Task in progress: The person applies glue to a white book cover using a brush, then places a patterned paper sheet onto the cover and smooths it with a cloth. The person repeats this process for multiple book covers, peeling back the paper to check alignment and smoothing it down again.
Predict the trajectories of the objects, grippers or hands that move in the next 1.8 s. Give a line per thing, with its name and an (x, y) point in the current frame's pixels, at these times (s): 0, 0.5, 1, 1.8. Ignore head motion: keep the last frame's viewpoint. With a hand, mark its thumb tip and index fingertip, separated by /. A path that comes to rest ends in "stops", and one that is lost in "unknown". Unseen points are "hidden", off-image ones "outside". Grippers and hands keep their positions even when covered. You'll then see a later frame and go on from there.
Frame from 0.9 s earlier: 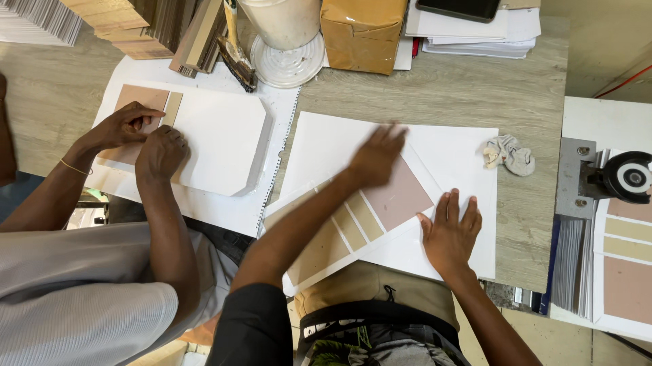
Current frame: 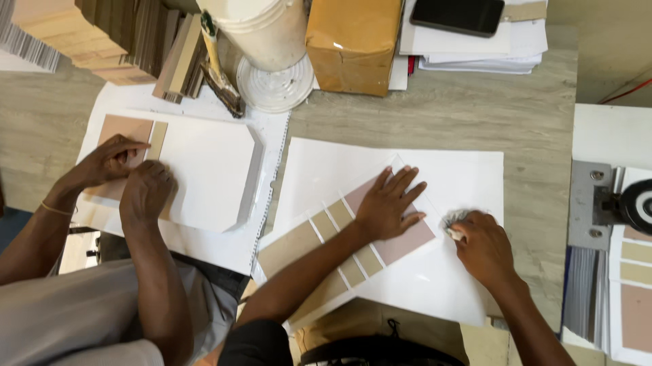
small crumpled white-grey cloth: (455, 224) (407, 162) (433, 237) (444, 242)
left hand: (426, 226)/(426, 194) (404, 210)/(408, 197) (392, 204)/(396, 206) (390, 200)/(395, 199)
right hand: (459, 246)/(453, 239) (406, 177)/(406, 170) (436, 245)/(436, 234) (448, 252)/(447, 244)

